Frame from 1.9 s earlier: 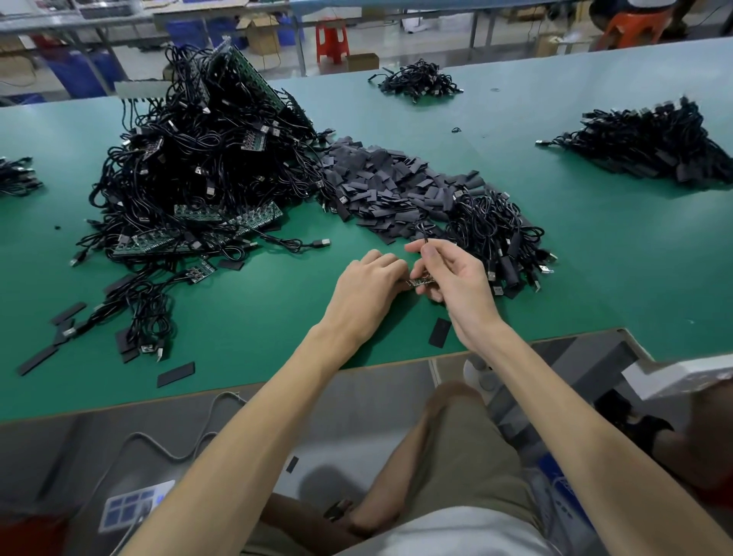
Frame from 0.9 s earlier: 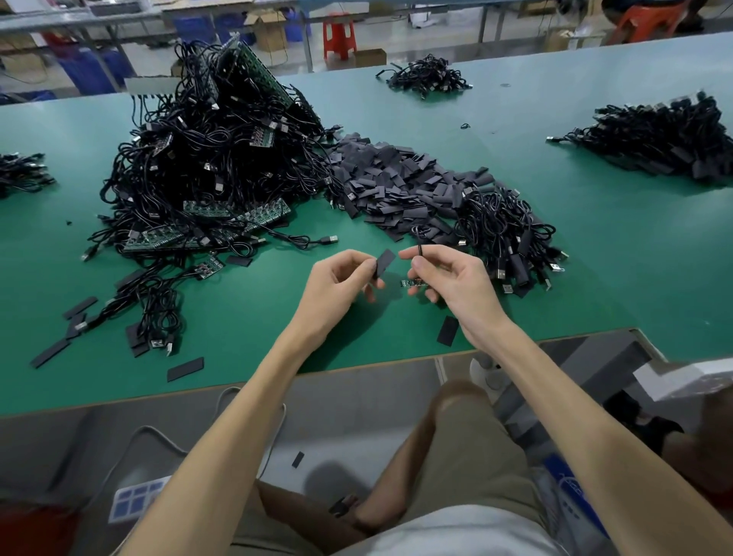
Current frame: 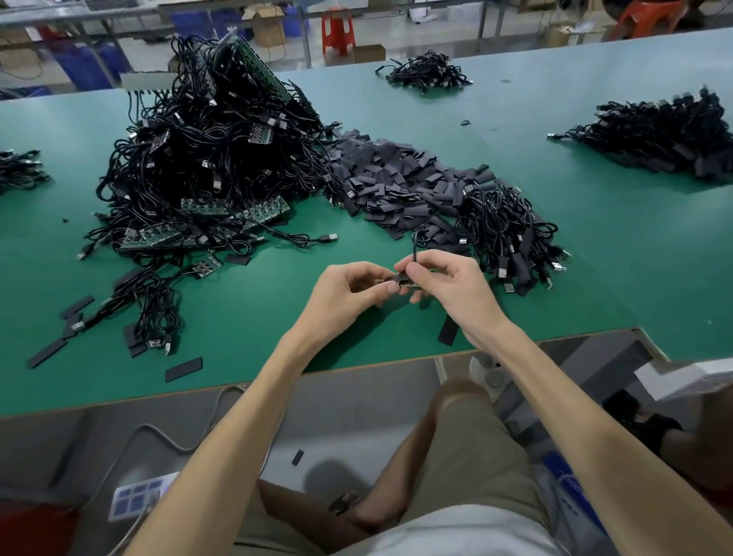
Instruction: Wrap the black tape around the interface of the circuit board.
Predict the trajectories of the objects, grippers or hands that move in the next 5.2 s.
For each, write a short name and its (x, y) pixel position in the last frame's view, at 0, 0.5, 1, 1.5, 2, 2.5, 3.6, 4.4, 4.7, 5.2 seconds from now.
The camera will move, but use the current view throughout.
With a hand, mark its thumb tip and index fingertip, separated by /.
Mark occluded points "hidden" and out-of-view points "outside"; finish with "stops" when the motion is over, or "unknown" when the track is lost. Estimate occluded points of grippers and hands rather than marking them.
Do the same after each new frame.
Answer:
flat black sleeve: (392, 279) (391, 276) (378, 269) (379, 266) (380, 274) (383, 277) (381, 281) (386, 283) stops
left hand: (395, 287)/(394, 282) (393, 282)/(392, 286) (385, 277)/(385, 279) (376, 267)/(382, 273) (380, 274)/(387, 268) (380, 279)/(387, 268) (391, 285)/(391, 259) (391, 289)/(392, 266) (386, 287)/(383, 262) (394, 290)/(391, 257)
right hand: (408, 270)/(401, 269) (408, 272)/(399, 264) (407, 274)/(404, 266) (407, 276)/(406, 269) (410, 270)/(407, 260) (413, 269)/(409, 258) (414, 264)/(410, 257) (415, 267)/(415, 258) (409, 273)/(410, 266) (401, 276)/(401, 270)

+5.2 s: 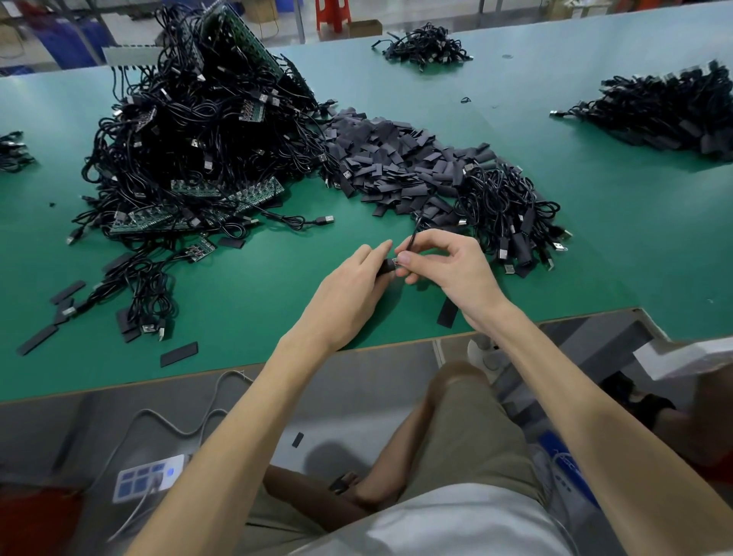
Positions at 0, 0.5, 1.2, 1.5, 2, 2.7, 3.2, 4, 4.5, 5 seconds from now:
black USB cable with small circuit board: (403, 257) (407, 255) (409, 253) (408, 255) (404, 256) (403, 256) (404, 258) (410, 248) (413, 248) (414, 243)
left hand: (392, 271)/(389, 238) (385, 268)/(384, 253) (384, 269)/(386, 254) (389, 274)/(392, 261) (382, 274)/(389, 255) (374, 274)/(387, 262) (380, 277)/(390, 266) (380, 263)/(384, 250) (373, 269)/(378, 262) (380, 270)/(380, 267)
right hand: (399, 257)/(400, 251) (406, 256)/(403, 252) (401, 259)/(405, 251) (401, 262)/(405, 254) (402, 263)/(399, 255) (398, 267)/(396, 258) (399, 267)/(396, 258) (405, 258)/(402, 250) (406, 262)/(405, 255) (418, 236)/(405, 240)

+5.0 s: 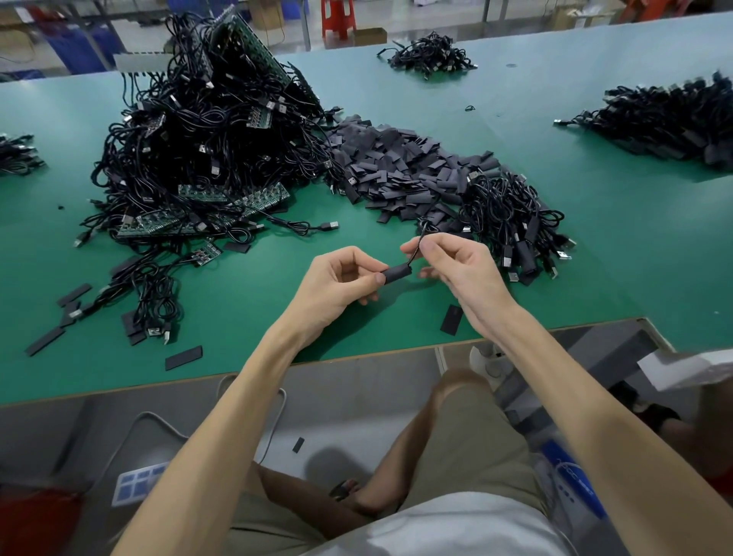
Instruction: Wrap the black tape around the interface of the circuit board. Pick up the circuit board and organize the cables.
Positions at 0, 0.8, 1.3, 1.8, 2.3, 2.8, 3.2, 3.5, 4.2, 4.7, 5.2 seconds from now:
black USB cable with small circuit board: (416, 253) (400, 246) (402, 248) (506, 206) (499, 213) stops
flat black sleeve: (395, 273) (415, 301) hidden hidden hidden hidden hidden hidden hidden hidden hidden
green circuit board strip with black cables: (265, 198) (265, 198) (265, 198) (265, 198) (265, 198) (265, 198) (261, 201) (261, 202) (247, 165) (285, 219) (395, 255)
left hand: (382, 280)/(381, 276) (375, 256)/(367, 244) (403, 222)/(404, 241) (507, 184)/(501, 195) (317, 211)/(332, 189) (261, 223)/(249, 220) (266, 207)/(245, 226) (269, 218)/(245, 213) (257, 186)/(217, 167) (287, 218)/(293, 223) (385, 259)/(392, 246)
right hand: (420, 246)/(407, 250) (408, 257)/(396, 267) (463, 214)/(426, 244) (410, 261)/(407, 270) (402, 266)/(400, 261) (401, 269)/(399, 263) (402, 271)/(399, 266) (401, 272)/(398, 268) (399, 272)/(397, 269) (399, 272)/(398, 269) (404, 246)/(398, 263)

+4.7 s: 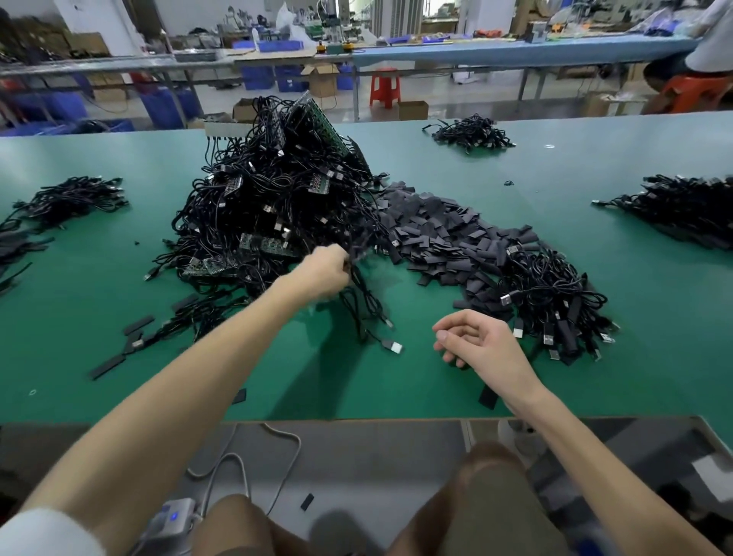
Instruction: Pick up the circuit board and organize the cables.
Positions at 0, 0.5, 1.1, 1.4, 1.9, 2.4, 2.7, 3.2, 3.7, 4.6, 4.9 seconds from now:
green circuit board strip with black cables: (334, 275) (437, 321) (437, 327) (433, 329) (448, 324) (432, 329) (432, 328) (429, 330) (435, 327) (409, 334) (396, 339)
left hand: (335, 273)/(340, 277) (425, 323)/(432, 311) (408, 368)/(411, 296) (396, 332)/(407, 298) (467, 353)/(455, 320) (416, 280)/(430, 264) (430, 300)/(439, 283) (421, 280)/(415, 277) (446, 295)/(448, 283) (427, 320)/(417, 326) (432, 327)/(422, 333)
right hand: (438, 336)/(437, 333) (447, 314)/(438, 328) (449, 317)/(443, 327) (448, 318)/(451, 328) (449, 317)/(445, 329) (439, 321)/(441, 330) (436, 327)/(436, 328) (435, 329)/(438, 333) (435, 328)/(438, 328) (444, 329)/(448, 308) (439, 341)/(437, 336)

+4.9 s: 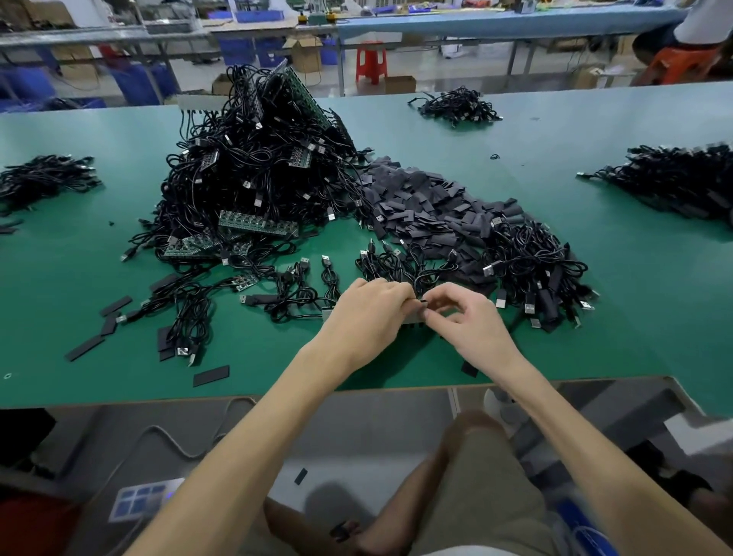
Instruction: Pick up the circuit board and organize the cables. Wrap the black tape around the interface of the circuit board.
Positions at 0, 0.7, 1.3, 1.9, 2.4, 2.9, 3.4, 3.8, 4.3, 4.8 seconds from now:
green circuit board strip with black cables: (378, 312) (376, 312) (308, 306) (317, 304) stops
black USB cable with small circuit board: hidden (423, 305) (430, 300) (429, 299) (411, 285) (406, 291) (395, 279) (397, 277) (382, 267) (397, 286)
left hand: (416, 300)/(406, 307) (413, 303)/(406, 304) (345, 292)/(339, 287) (418, 307)/(422, 285) (406, 293)/(406, 290) (402, 295)/(401, 294) (387, 283)/(391, 283) (391, 281)/(399, 287) (384, 276)/(397, 275) (387, 287)/(389, 307)
right hand: (423, 314)/(421, 308) (421, 316)/(429, 317) (428, 301)/(434, 301) (429, 305)/(426, 298) (441, 297)/(449, 261) (445, 303)/(443, 275) (448, 287)/(449, 280) (455, 277)/(453, 277) (452, 280)/(448, 265) (439, 287)/(431, 277)

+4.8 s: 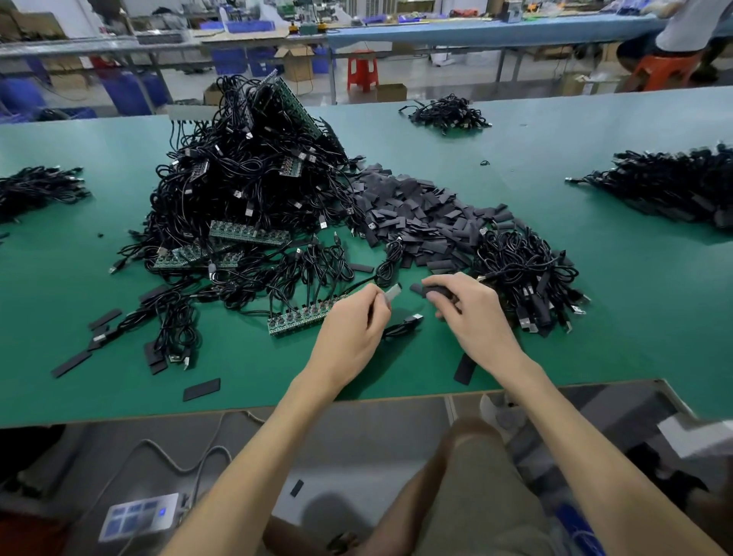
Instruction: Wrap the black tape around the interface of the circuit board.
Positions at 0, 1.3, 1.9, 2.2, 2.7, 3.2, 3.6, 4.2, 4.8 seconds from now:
black USB cable with small circuit board: (389, 295) (409, 306) (407, 302) (409, 304) (406, 308) (406, 309) stops
flat black sleeve: (436, 291) (428, 302) (429, 300) (431, 301) (429, 305) (428, 303) (430, 308) stops
left hand: (379, 296)/(382, 316) (387, 318)/(403, 297) (383, 314)/(400, 295) (392, 312)/(403, 297) (380, 312)/(402, 300) (404, 315)/(403, 300) (408, 317)/(405, 313) (408, 317)/(400, 315) (407, 312)/(403, 309)
right hand: (432, 294)/(424, 284) (429, 302)/(422, 296) (429, 303)/(423, 293) (428, 304)/(423, 293) (427, 311)/(418, 298) (423, 310)/(420, 301) (420, 318)/(416, 306) (425, 315)/(419, 303) (419, 315)/(413, 310)

